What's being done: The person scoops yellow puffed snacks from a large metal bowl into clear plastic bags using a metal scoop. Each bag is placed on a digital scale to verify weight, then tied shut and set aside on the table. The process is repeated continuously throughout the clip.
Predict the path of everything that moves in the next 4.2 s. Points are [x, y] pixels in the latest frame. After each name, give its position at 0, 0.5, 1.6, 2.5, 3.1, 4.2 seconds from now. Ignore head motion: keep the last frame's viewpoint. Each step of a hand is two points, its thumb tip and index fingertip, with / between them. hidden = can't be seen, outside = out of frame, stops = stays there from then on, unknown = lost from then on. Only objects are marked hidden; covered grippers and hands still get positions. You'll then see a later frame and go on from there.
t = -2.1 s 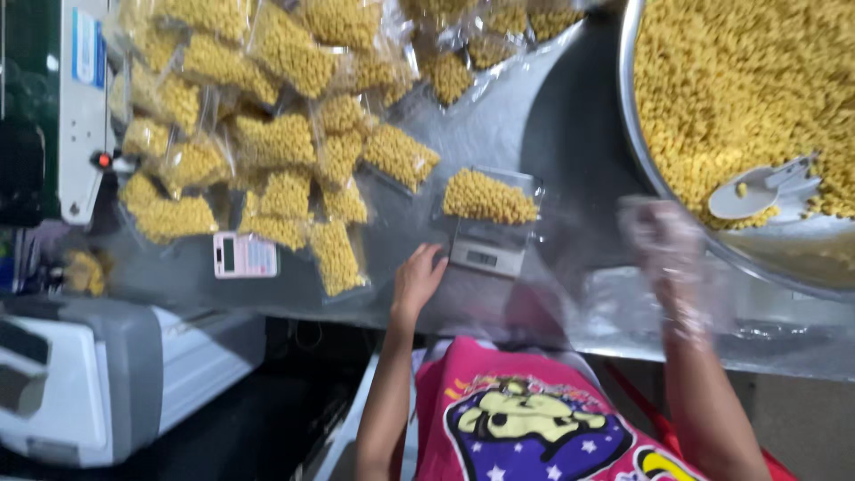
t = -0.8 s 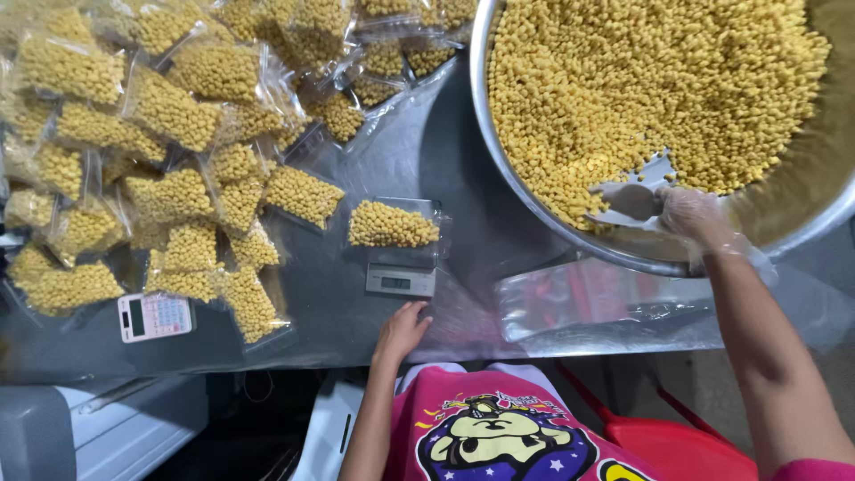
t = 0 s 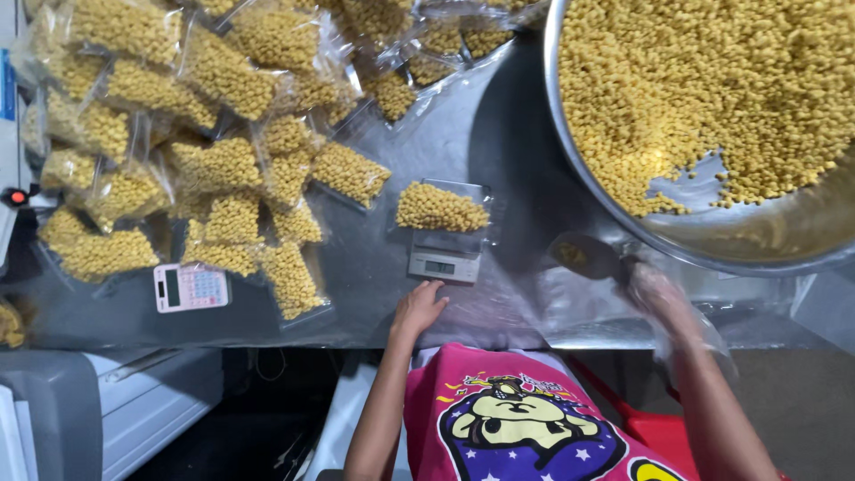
metal scoop: [592, 257] [567, 227] [747, 143] stops
clear plastic snack bag: [442, 210] [442, 210] [438, 187] [475, 190] [472, 202] [448, 208]
left hand: [448, 298]/[441, 279] [442, 298]/[431, 280] [434, 214]/[420, 186] [468, 185]/[465, 189] [463, 204]/[462, 195] [427, 169]/[430, 172]
right hand: [615, 260]/[609, 271] [603, 254]/[598, 236] [466, 191]/[459, 185] [486, 188]/[481, 173] [477, 201]/[481, 194] [564, 281]/[574, 287]

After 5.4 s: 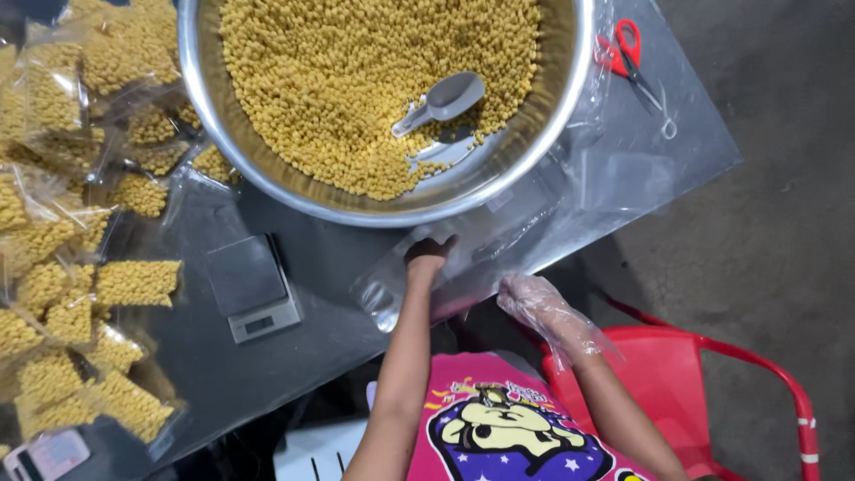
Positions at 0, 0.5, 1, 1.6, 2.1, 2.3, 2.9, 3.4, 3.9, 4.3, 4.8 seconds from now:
metal scoop: [449, 99] [449, 99] [449, 99] [449, 99] [449, 99] [449, 99] [449, 99] [504, 65] [432, 11] [421, 12] outside
clear plastic snack bag: hidden [450, 253] [435, 269] [391, 275] [352, 287] [367, 310] [253, 195] [325, 143] [313, 149] [316, 178] [314, 185]
left hand: [463, 230]/[438, 251] [439, 255]/[433, 260] [435, 268]/[430, 264] [375, 259]/[381, 252] [368, 354]/[350, 271] [371, 362]/[371, 291] [278, 240]/[240, 153] [330, 156]/[314, 122] [318, 160]/[277, 129] [299, 187]/[289, 157] [309, 191]/[281, 160]
right hand: [504, 296]/[507, 291] [476, 283]/[479, 275] [423, 265]/[426, 257] [392, 292]/[381, 287] [375, 297]/[370, 290] [376, 322]/[372, 315] [403, 101]/[405, 105] [534, 62]/[539, 57] outside [449, 18]/[449, 26] outside

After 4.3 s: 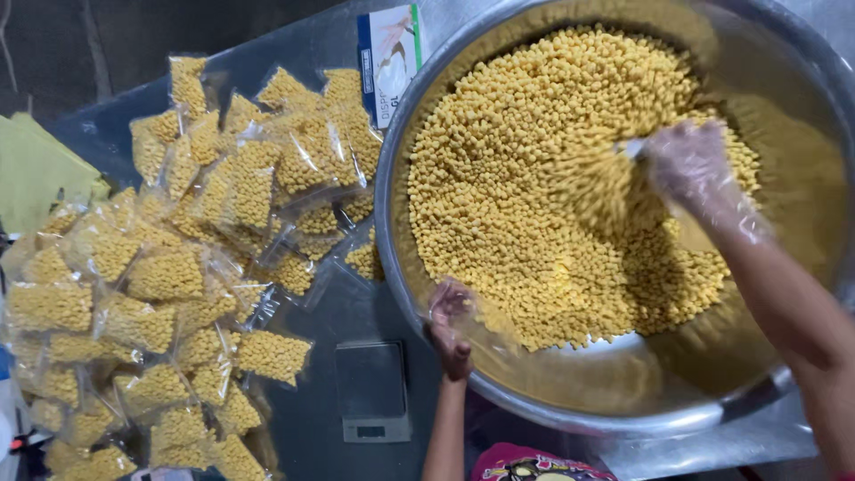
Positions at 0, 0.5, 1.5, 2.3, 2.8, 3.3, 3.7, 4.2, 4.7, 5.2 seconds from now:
metal scoop: [628, 150] [617, 70] [631, 155] [783, 229] [620, 262] [651, 274] [615, 351] [658, 294] [656, 297] [680, 271]
clear plastic snack bag: [481, 327] [476, 330] [493, 313] [483, 319] [527, 279] [555, 280] [560, 277] [484, 275] [381, 345] [351, 383]
left hand: [468, 346]/[450, 284] [475, 349]/[441, 285] [478, 338]/[453, 276] [476, 343]/[447, 276] [532, 311]/[505, 252] [558, 318]/[538, 250] [556, 315]/[532, 244] [502, 293]/[485, 268] [346, 365]/[356, 337] [376, 361]/[381, 358]
right hand: [664, 166]/[657, 169] [648, 66]/[615, 69] [696, 163]/[688, 167] [826, 235]/[831, 238] [637, 262]/[637, 252] [732, 274]/[738, 260] [667, 357]/[677, 352] [717, 289]/[713, 278] [695, 317]/[715, 303] [709, 312]/[731, 290]

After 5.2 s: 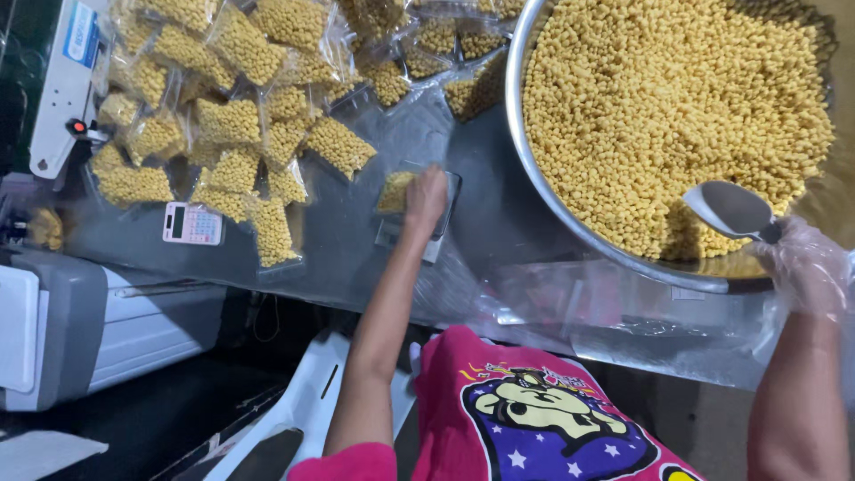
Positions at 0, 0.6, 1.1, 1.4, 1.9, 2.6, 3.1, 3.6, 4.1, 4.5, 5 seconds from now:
metal scoop: [731, 210] [721, 176] [723, 184] stops
clear plastic snack bag: [402, 192] [406, 195] [406, 195] [406, 195] [409, 197] [402, 186] [432, 194] [426, 206] [421, 202] [412, 224] [293, 19]
left hand: [439, 176]/[442, 177] [475, 238]/[465, 218] [422, 291]/[422, 284] [390, 265]/[392, 260] [387, 210]/[386, 198] [397, 199]/[391, 170] [430, 200]/[423, 194] [413, 204]/[415, 198] [406, 200]/[407, 197] [397, 200]/[391, 199] [364, 98]/[341, 83]
right hand: [742, 246]/[768, 237] [703, 236]/[722, 226] [473, 228]/[479, 217] [502, 217]/[507, 224] [455, 195]/[458, 197] [418, 190]/[416, 182] [431, 201]/[437, 195] [423, 210]/[433, 205] [416, 208]/[425, 200] [432, 222]/[440, 220] [536, 308]/[545, 311]

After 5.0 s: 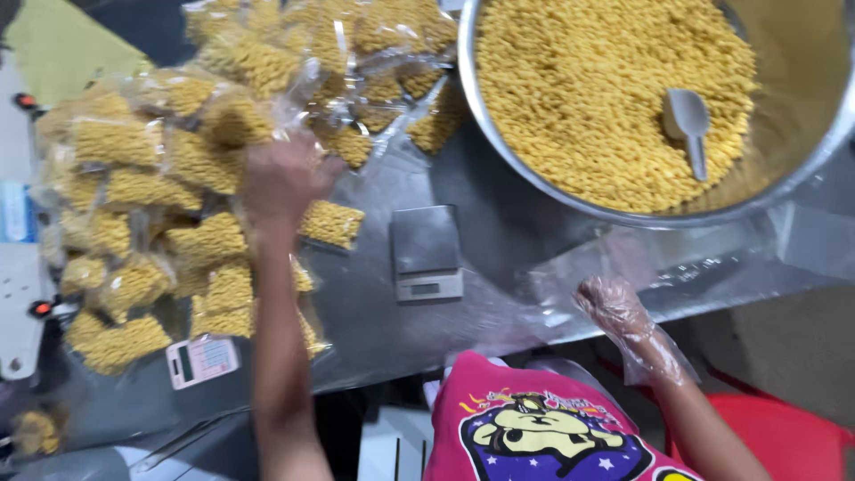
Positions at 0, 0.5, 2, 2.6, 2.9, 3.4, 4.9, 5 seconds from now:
metal scoop: [688, 119] [688, 119] [688, 119] [688, 119] [688, 119] [688, 119] [691, 102] [644, 121]
clear plastic snack bag: hidden hidden [572, 280] [564, 280] [545, 269] [528, 261] [592, 116] [587, 124]
left hand: [350, 167]/[322, 161] [628, 287]/[586, 285] [575, 284]/[572, 276] [565, 264]/[556, 261] [545, 234]/[549, 229] [554, 270]/[556, 253] [608, 146]/[578, 71] [598, 152]/[577, 80]
right hand: [576, 297]/[585, 297] [657, 314]/[663, 313] [564, 281]/[570, 272] [567, 265]/[574, 264] [554, 270]/[547, 262] [506, 267]/[498, 256] [713, 95]/[709, 92] [664, 112]/[656, 109]

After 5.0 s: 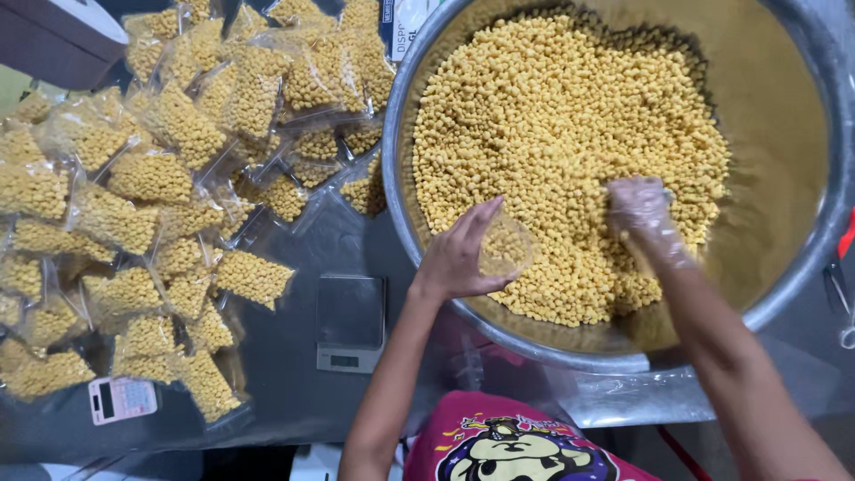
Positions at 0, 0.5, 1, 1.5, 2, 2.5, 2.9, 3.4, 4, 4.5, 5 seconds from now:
metal scoop: [604, 207] [616, 211] [616, 219] [562, 267] [627, 303] [655, 271] [685, 264] [639, 256] [669, 255] [509, 342] [487, 326]
clear plastic snack bag: [505, 246] [528, 232] [545, 229] [534, 235] [484, 217] [441, 223] [336, 292] [337, 313] stops
left hand: [515, 276]/[498, 197] [525, 266]/[526, 182] [528, 264]/[533, 189] [519, 261]/[534, 182] [481, 215]/[490, 195] [419, 198]/[449, 172] [297, 280]/[318, 256] [386, 315]/[386, 289] [423, 345]/[416, 322] [398, 391]/[396, 379] [331, 382]/[331, 372]
right hand: [623, 205]/[616, 199] [652, 215]/[658, 204] [690, 223]/[677, 186] [615, 230]/[619, 219] [700, 255]/[697, 244] [722, 274]/[724, 265] [735, 261]/[734, 247] [677, 264]/[683, 251] [714, 268]/[720, 250] [565, 358]/[562, 334] [519, 348]/[535, 317]

